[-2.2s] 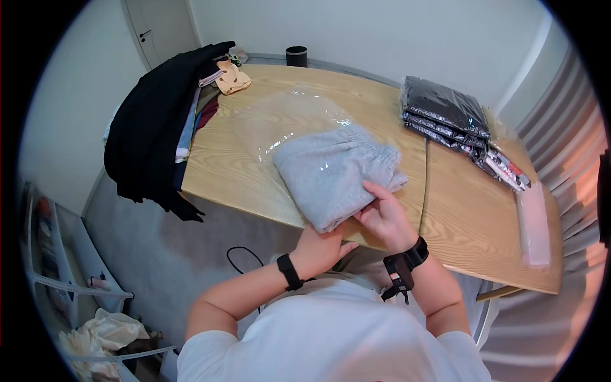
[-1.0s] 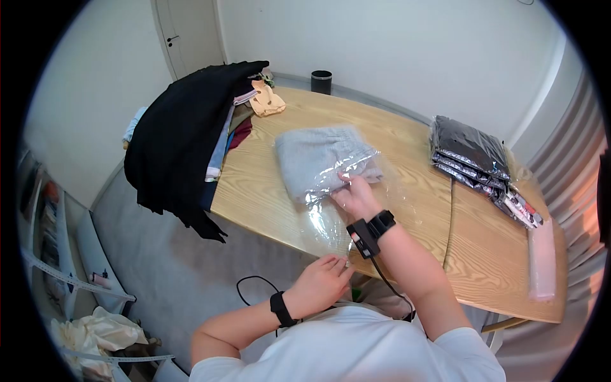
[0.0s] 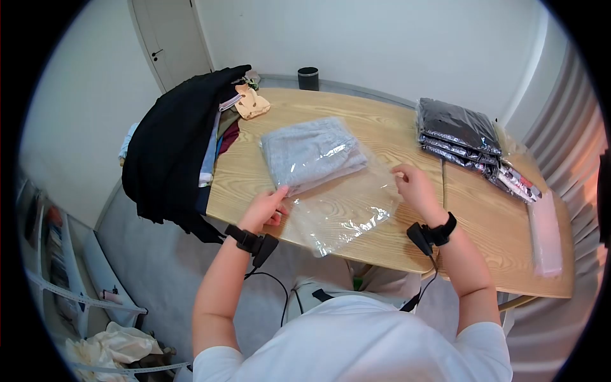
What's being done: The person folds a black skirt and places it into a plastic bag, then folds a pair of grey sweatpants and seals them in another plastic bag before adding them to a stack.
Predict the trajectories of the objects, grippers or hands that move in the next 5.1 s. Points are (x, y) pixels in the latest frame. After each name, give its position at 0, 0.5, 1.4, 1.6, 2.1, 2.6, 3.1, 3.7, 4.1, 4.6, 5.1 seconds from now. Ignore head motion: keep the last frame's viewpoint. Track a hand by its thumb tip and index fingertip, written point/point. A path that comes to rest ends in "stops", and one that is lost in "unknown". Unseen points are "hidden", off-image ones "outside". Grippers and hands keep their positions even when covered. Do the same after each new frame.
folded grey sweatpants: (313, 155) (381, 186) (378, 195) (380, 193) (394, 170) (397, 200) (412, 172) (420, 149) (401, 222) (403, 223) (405, 226)
clear plastic bag: (329, 181) (384, 217) (378, 226) (380, 224) (409, 142) (413, 162) (431, 140) (432, 129) (398, 230) (402, 227) (407, 228)
left hand: (285, 183)/(285, 201) (331, 217)/(331, 219) (308, 230)/(320, 205) (315, 237)/(338, 220) (332, 98)/(346, 103) (338, 114)/(355, 121) (346, 88)/(359, 103) (351, 92)/(364, 104) (335, 242)/(340, 248) (340, 236)/(344, 246) (342, 223)/(343, 240)
right hand: (397, 182)/(393, 170) (452, 257)/(445, 242) (440, 247)/(445, 219) (431, 252)/(428, 226) (485, 130)/(469, 128) (485, 154)/(470, 144) (501, 146)/(489, 143) (501, 144)/(485, 146) (449, 262)/(440, 267) (458, 260)/(445, 263) (472, 247)/(458, 257)

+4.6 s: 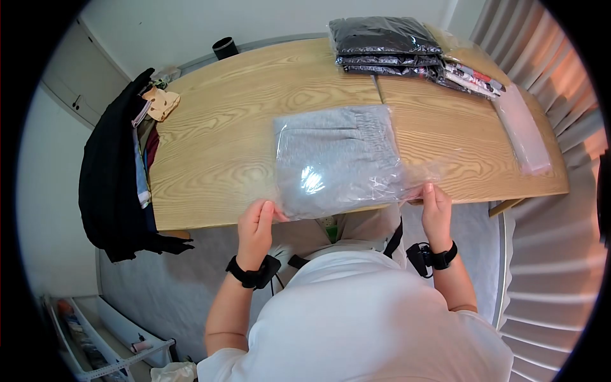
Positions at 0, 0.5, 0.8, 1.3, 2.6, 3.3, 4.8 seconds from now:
folded grey sweatpants: (337, 160) (341, 163) (341, 163) (339, 164) (339, 163) (341, 163) (333, 120)
clear plastic bag: (339, 165) (345, 165) (343, 165) (342, 165) (343, 163) (344, 163) (333, 119)
left hand: (269, 202)/(280, 210) (266, 187)/(276, 205) (272, 186)/(280, 205) (254, 184)/(261, 181) (341, 191)/(336, 150) (330, 194)/(330, 158) (249, 123)/(244, 105)
right hand: (421, 183)/(407, 190) (434, 164)/(421, 179) (436, 169)/(429, 169) (339, 174)/(346, 145) (347, 170)/(350, 138) (345, 176)/(347, 150) (411, 134)/(413, 90)

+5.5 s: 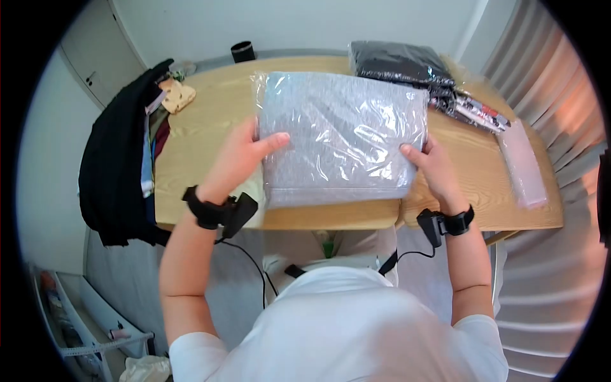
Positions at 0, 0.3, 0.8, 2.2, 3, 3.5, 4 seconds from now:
folded grey sweatpants: (340, 138) (333, 187) (330, 189) (335, 183) (352, 169) (379, 119) (411, 49)
clear plastic bag: (340, 138) (333, 187) (330, 189) (335, 183) (352, 169) (379, 119) (411, 49)
left hand: (284, 133)/(281, 123) (285, 175)/(277, 184) (323, 192)/(330, 156) (276, 170)/(273, 179) (292, 162)/(302, 161) (271, 166)/(284, 164) (272, 181)/(269, 169)
right hand: (401, 145)/(400, 132) (380, 167)/(385, 164) (341, 195)/(339, 166) (353, 226)/(346, 197) (389, 177)/(358, 173) (414, 125)/(397, 110) (423, 53)/(418, 49)

